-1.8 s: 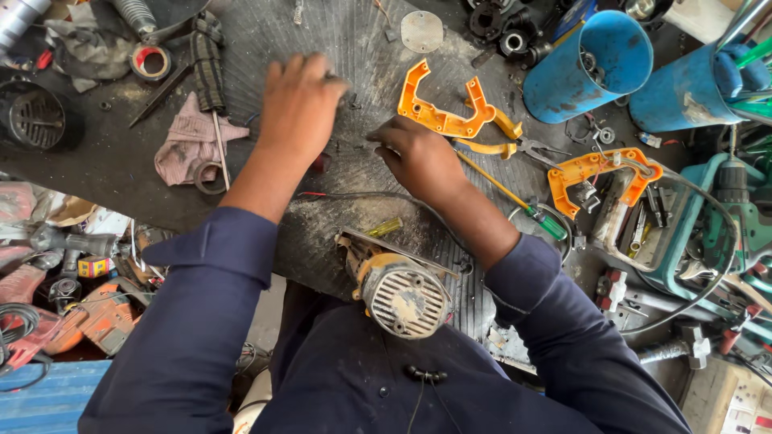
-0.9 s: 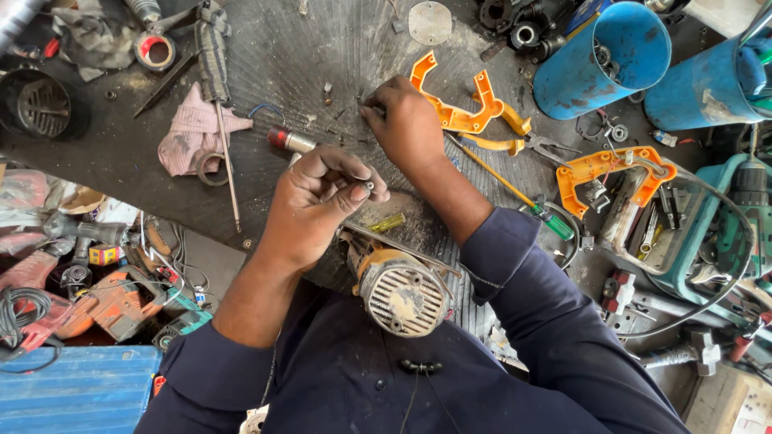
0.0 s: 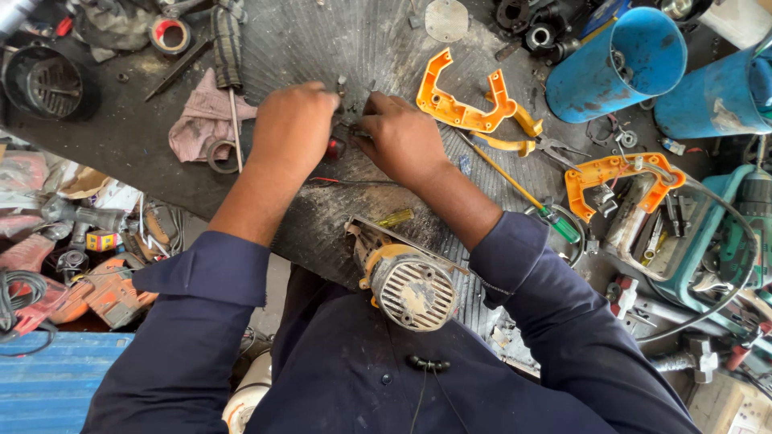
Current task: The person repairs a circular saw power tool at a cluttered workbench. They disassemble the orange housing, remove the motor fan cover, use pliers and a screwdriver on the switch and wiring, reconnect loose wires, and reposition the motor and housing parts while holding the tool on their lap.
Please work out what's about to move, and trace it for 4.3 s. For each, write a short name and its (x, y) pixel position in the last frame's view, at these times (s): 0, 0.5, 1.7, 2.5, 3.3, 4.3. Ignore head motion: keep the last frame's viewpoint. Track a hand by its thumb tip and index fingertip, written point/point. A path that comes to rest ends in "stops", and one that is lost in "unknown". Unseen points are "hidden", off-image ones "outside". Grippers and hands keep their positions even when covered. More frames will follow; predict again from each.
orange saw motor body with vented cover: (405, 280) (405, 280) (412, 301) (413, 297) (397, 315) (417, 324)
left hand: (324, 111)/(330, 109) (352, 166)/(354, 151) (445, 421)/(442, 401) (437, 389)/(432, 357) (410, 428)/(395, 409) (457, 429)/(450, 413)
right hand: (358, 143)/(362, 131) (428, 222)/(426, 210) (493, 351)/(481, 344) (476, 337)/(464, 322) (426, 371)/(463, 360) (447, 365)/(496, 367)

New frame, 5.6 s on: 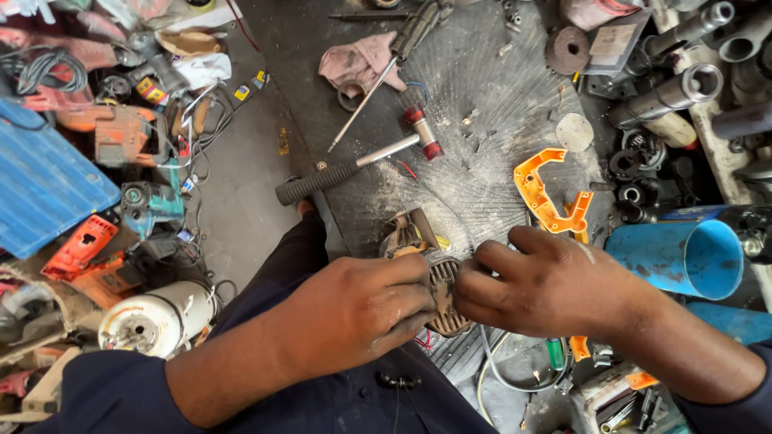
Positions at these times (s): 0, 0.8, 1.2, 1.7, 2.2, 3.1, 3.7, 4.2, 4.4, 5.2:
orange saw motor body with vented cover: (428, 275) (260, 330) (260, 330) (260, 330) (328, 433) hidden hidden hidden hidden hidden
long screwdriver with cloth-wrapped handle: (393, 63) (393, 63) (282, 84) outside hidden outside outside hidden outside outside
left hand: (426, 332)/(418, 313) (345, 212)/(334, 195) (336, 9)/outside outside unknown
right hand: (483, 295)/(482, 293) (408, 345)/(430, 348) (238, 424)/(298, 422) (200, 416)/outside outside outside/(404, 403) outside/(412, 404) outside/(424, 399) outside/(439, 394) (392, 431)/(455, 405)

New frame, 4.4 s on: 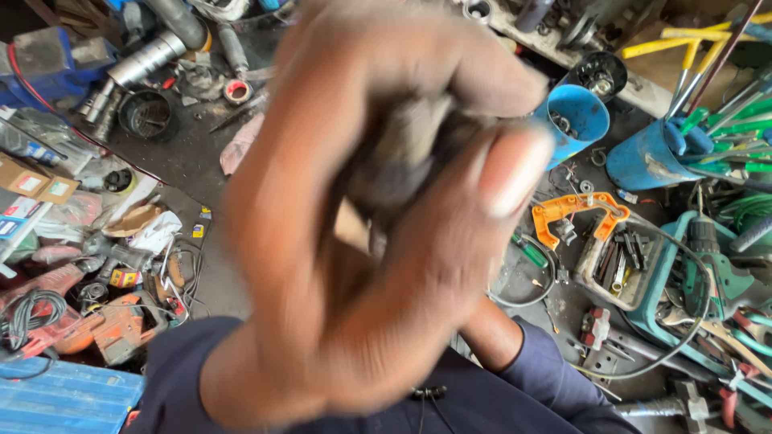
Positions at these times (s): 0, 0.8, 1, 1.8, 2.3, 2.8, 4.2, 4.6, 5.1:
orange saw motor body with vented cover: hidden hidden hidden (417, 257) (419, 234) (415, 259) hidden hidden (406, 234)
long screwdriver with cloth-wrapped handle: (404, 151) (619, 313) (604, 276) (590, 196) (537, 160) (538, 213) (565, 140) (527, 75) (550, 57)
left hand: (493, 264)/(470, 181) (558, 270)/(549, 198) (527, 240)/(512, 178) (517, 233)/(503, 181) (501, 230)/(489, 187) (484, 241)/(469, 199) (544, 207)/(531, 145) (667, 161)/(663, 63) (648, 175)/(639, 106)
right hand: (392, 283)/(399, 238) (388, 280)/(407, 234) (394, 282)/(416, 238) (407, 272)/(424, 226) (406, 250)/(427, 226) (402, 283)/(427, 226) (417, 248)/(422, 215) (419, 232)/(422, 206) (427, 223)/(426, 203)

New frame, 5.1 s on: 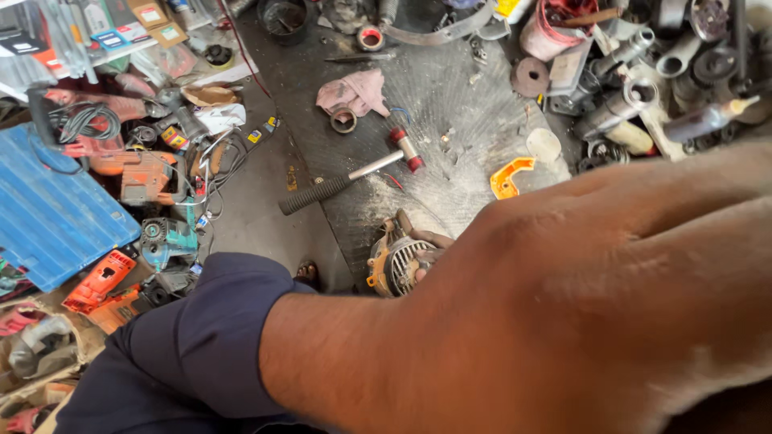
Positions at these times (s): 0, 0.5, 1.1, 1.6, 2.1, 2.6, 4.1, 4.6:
orange saw motor body with vented cover: (401, 262) (395, 229) (380, 255) (364, 284) (310, 248) (288, 258) (281, 227) (312, 253)
long screwdriver with cloth-wrapped handle: (711, 231) (755, 198) (504, 123) (415, 96) (363, 114) (385, 119) stops
yellow-handled long-nose pliers: (540, 271) (540, 271) (540, 271) (540, 271) (540, 271) (540, 271) (360, 406) (454, 296)
right hand: (425, 267)/(437, 245) (425, 266)/(433, 249) (428, 260)/(433, 248) (388, 288)/(395, 276) (325, 248)/(341, 249) (480, 275)/(500, 259) (310, 358)/(309, 356) (447, 280)/(457, 269)

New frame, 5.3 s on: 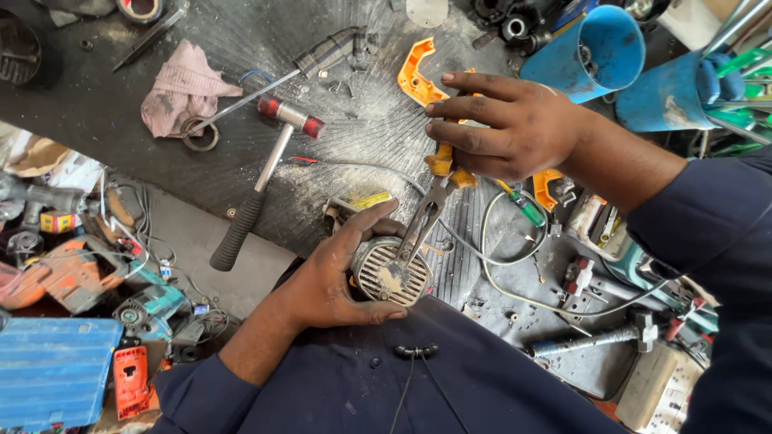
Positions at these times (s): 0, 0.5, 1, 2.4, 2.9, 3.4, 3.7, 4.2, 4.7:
orange saw motor body with vented cover: (387, 266) (387, 263) (387, 266) (389, 271) (384, 286) (326, 312) (296, 313) (315, 315) (361, 311)
yellow-handled long-nose pliers: (444, 181) (443, 174) (442, 177) (459, 195) (472, 219) (427, 317) (395, 340) (397, 347) (437, 307)
left hand: (398, 320)/(390, 202) (400, 315)/(391, 197) (399, 317)/(391, 199) (404, 324)/(398, 211) (395, 336)/(399, 252) (339, 362)/(343, 279) (308, 366)/(312, 280) (323, 370)/(330, 283) (371, 361)/(379, 283)
right hand: (457, 150)/(440, 134) (450, 153)/(456, 136) (453, 149)/(458, 142) (474, 151)/(452, 147) (497, 191)/(472, 174) (455, 307)/(452, 297) (401, 357)/(424, 349) (416, 361)/(429, 359) (472, 301)/(474, 294)

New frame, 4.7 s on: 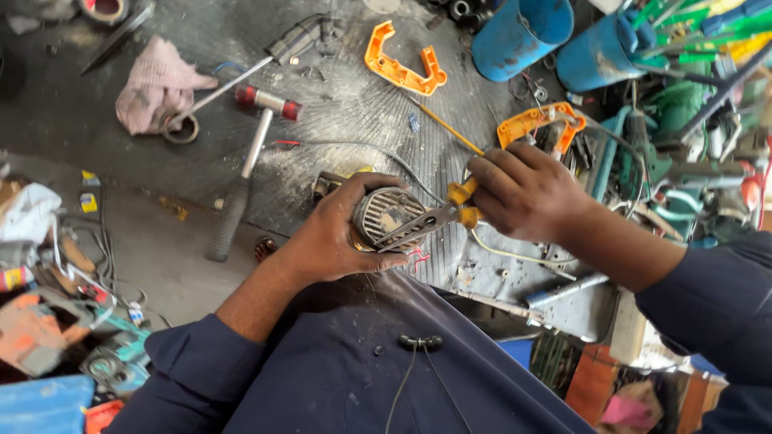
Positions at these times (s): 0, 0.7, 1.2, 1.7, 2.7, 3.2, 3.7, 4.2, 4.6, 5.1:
orange saw motor body with vented cover: (386, 217) (389, 227) (345, 234) (326, 222) (324, 226) (362, 218) (437, 211) (441, 218) (420, 216) (405, 219)
yellow-handled long-nose pliers: (452, 210) (457, 228) (408, 300) (375, 300) (358, 319) (460, 266) (516, 210) (529, 198) stops
left hand: (402, 263)/(399, 188) (399, 277)/(402, 188) (356, 282)/(358, 197) (334, 270)/(337, 186) (329, 269)/(333, 190) (367, 238)/(376, 189) (444, 242)/(447, 184) (445, 248)/(441, 194) (418, 207)/(411, 158) (377, 214)/(366, 188)
right hand: (484, 195)/(485, 185) (486, 219)/(472, 196) (442, 318)/(440, 295) (412, 327)/(417, 298) (370, 353)/(398, 326) (442, 280)/(464, 261) (492, 229)/(526, 199) (460, 250)/(471, 216) (441, 242)/(434, 204) (438, 234)/(430, 204)

